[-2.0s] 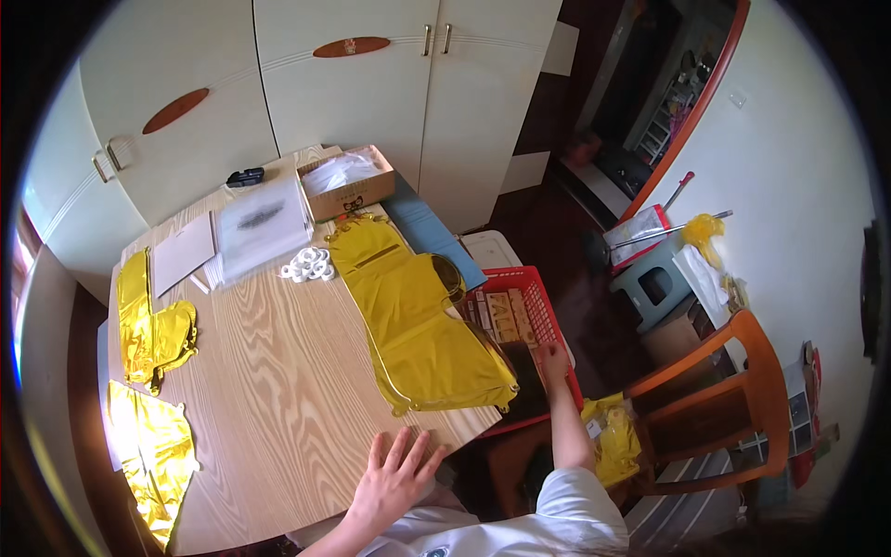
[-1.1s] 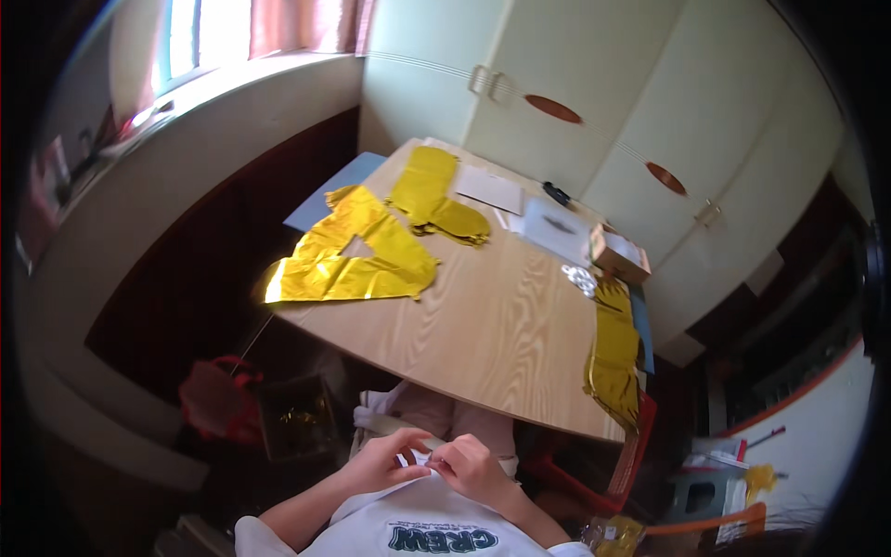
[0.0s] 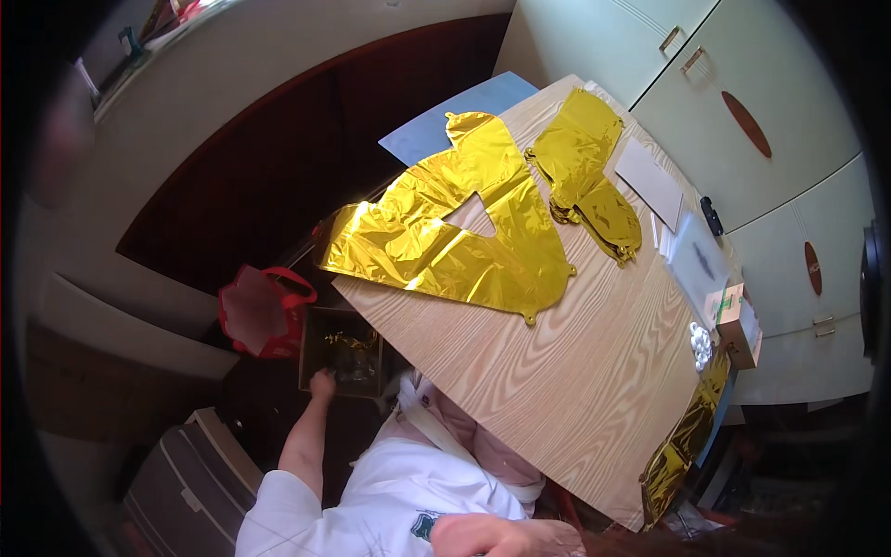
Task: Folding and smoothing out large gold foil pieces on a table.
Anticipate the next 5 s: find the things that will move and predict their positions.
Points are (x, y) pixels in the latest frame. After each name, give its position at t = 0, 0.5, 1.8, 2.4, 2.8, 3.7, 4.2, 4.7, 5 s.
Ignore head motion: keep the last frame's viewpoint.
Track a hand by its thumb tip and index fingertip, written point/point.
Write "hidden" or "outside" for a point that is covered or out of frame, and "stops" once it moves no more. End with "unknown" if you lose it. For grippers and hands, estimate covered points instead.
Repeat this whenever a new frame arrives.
gold foil letter A balloon: (459, 234) (459, 234) (464, 202) (475, 215) (449, 161) (385, 90) (369, 41) (331, 16) (350, 9)
open brown cardboard box: (343, 354) (343, 350) (386, 413) stops
left hand: (333, 371)/(327, 368) (318, 360)/(316, 353) (514, 295)/(516, 239) (470, 294)/(499, 254) (414, 134)/(403, 131) (354, 11)/(334, 21) outside outside outside
right hand: outside outside (521, 291)/(523, 262) stops

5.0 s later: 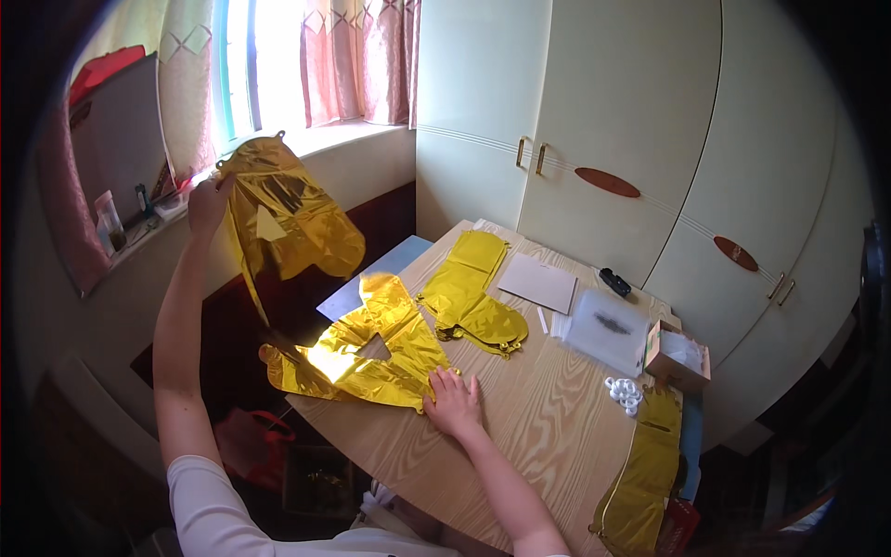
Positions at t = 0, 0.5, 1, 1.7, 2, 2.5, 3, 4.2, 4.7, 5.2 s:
gold foil letter A balloon: (283, 212) (224, 238) (356, 317) (461, 422) (524, 442) (518, 438) (523, 443) (516, 435) stops
left hand: (226, 169)/(217, 174) (187, 163)/(180, 172) (338, 332)/(335, 326) (529, 440)/(516, 411) (474, 446)/(496, 414) unknown

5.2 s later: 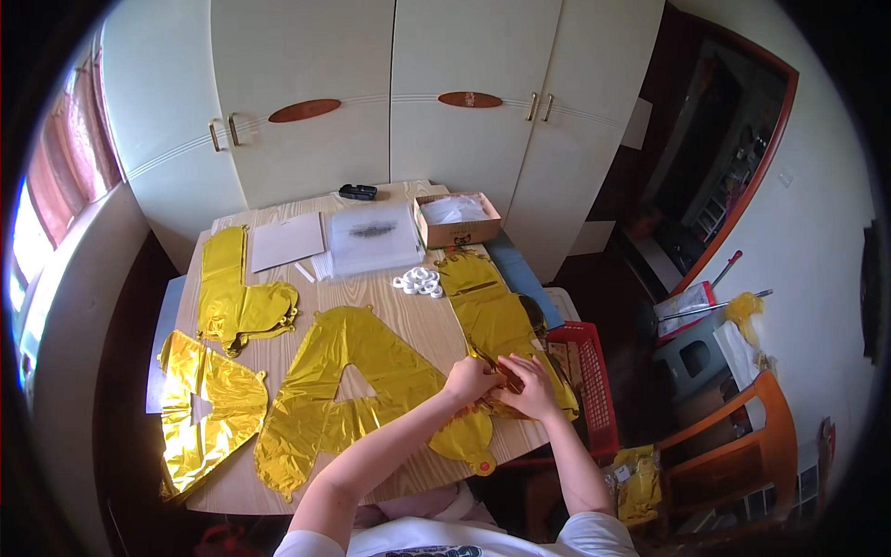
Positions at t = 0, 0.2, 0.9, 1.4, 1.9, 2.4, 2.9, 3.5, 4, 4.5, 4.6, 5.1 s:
long gold foil letter balloon: (497, 329) (498, 328) (501, 327) (509, 331) (593, 283) (538, 314) (409, 414) (380, 396) (379, 395) stops
left hand: (505, 378)/(491, 384) (507, 377)/(489, 384) (492, 379)/(479, 377) (504, 390)/(495, 350) (504, 395)/(502, 345) (459, 326)/(462, 329) (390, 381)/(383, 355) (320, 330)/(312, 325) (338, 355)/(310, 311) (357, 387)/(344, 347) (358, 385)/(345, 345) (365, 385)/(349, 345)
right hand: (494, 391)/(502, 359) (492, 393)/(503, 365) (512, 374)/(515, 373) (553, 345)/(551, 348) (634, 281)/(640, 275) (515, 343)/(502, 327) (385, 491)/(360, 478) (364, 484)/(348, 470) (376, 450)/(365, 435) (380, 332)/(371, 323) stops

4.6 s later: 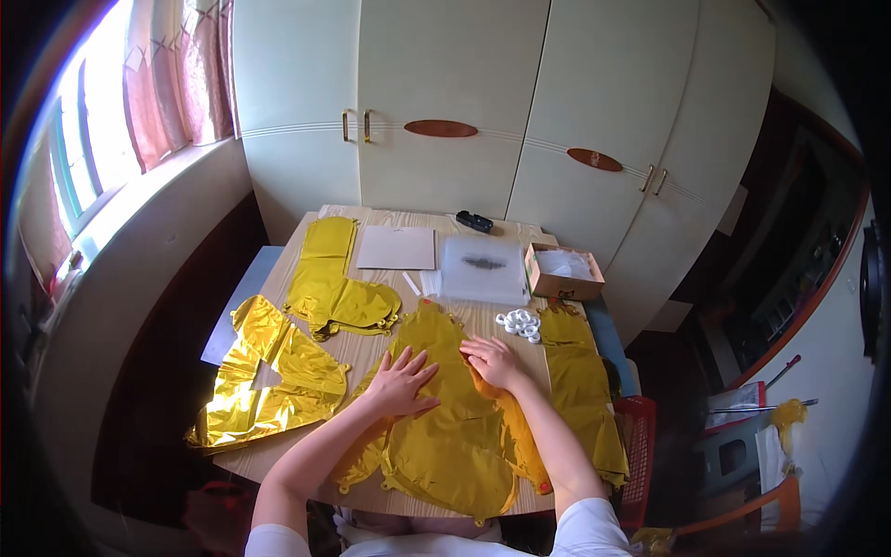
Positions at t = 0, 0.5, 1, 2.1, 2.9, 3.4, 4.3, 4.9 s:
right hand: (470, 357)/(462, 349) (474, 356)/(467, 349) (475, 358)/(470, 349) (479, 354)/(470, 346) (463, 371)/(467, 348) (466, 365)/(462, 347) (469, 364)/(464, 348) (412, 324)/(409, 312)

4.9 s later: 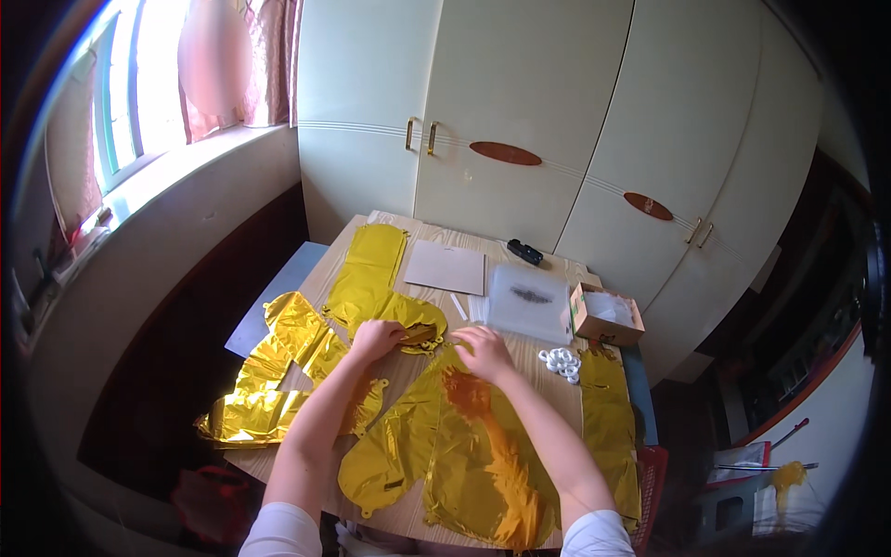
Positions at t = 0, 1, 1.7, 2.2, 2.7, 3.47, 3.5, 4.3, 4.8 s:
gold foil letter L balloon: (370, 290) (365, 284) (369, 281) (371, 241) (368, 234) (371, 367) (374, 375) (426, 417) (471, 486)
left hand: (404, 335)/(400, 333) (396, 317)/(393, 318) (392, 318)/(387, 313) (356, 210)/(356, 209) (346, 188)/(346, 186) (407, 411)/(399, 414) (415, 423)/(407, 424) (359, 445)/(384, 457) (427, 389)/(429, 389)
right hand: (456, 349)/(454, 336) (427, 323)/(424, 320) (403, 347)/(401, 337) (401, 347)/(396, 339) (399, 346)/(393, 338) (451, 378)/(415, 382) (453, 389)/(421, 393) (475, 415)/(455, 404) (543, 533)/(528, 515)

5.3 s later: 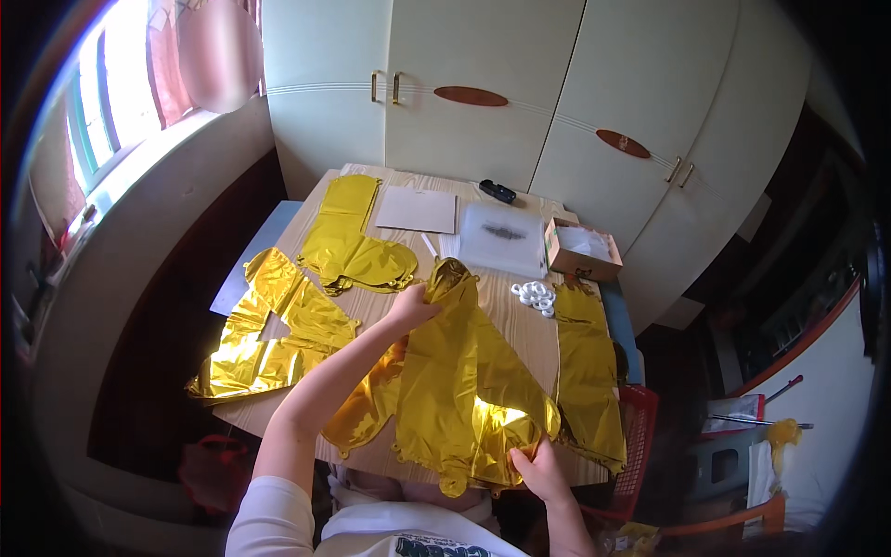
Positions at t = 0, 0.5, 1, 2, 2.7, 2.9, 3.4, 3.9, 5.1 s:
left hand: (440, 310)/(430, 295) (446, 381)/(459, 338) (442, 393)/(454, 350) (443, 396)/(454, 352) unknown
right hand: (512, 448)/(519, 428) (515, 451)/(520, 434) (525, 456)/(548, 420) (472, 368)/(484, 335) (476, 369)/(486, 340) (477, 370)/(484, 341) (478, 369)/(498, 337) (503, 344)/(501, 346) (477, 385)/(474, 364)

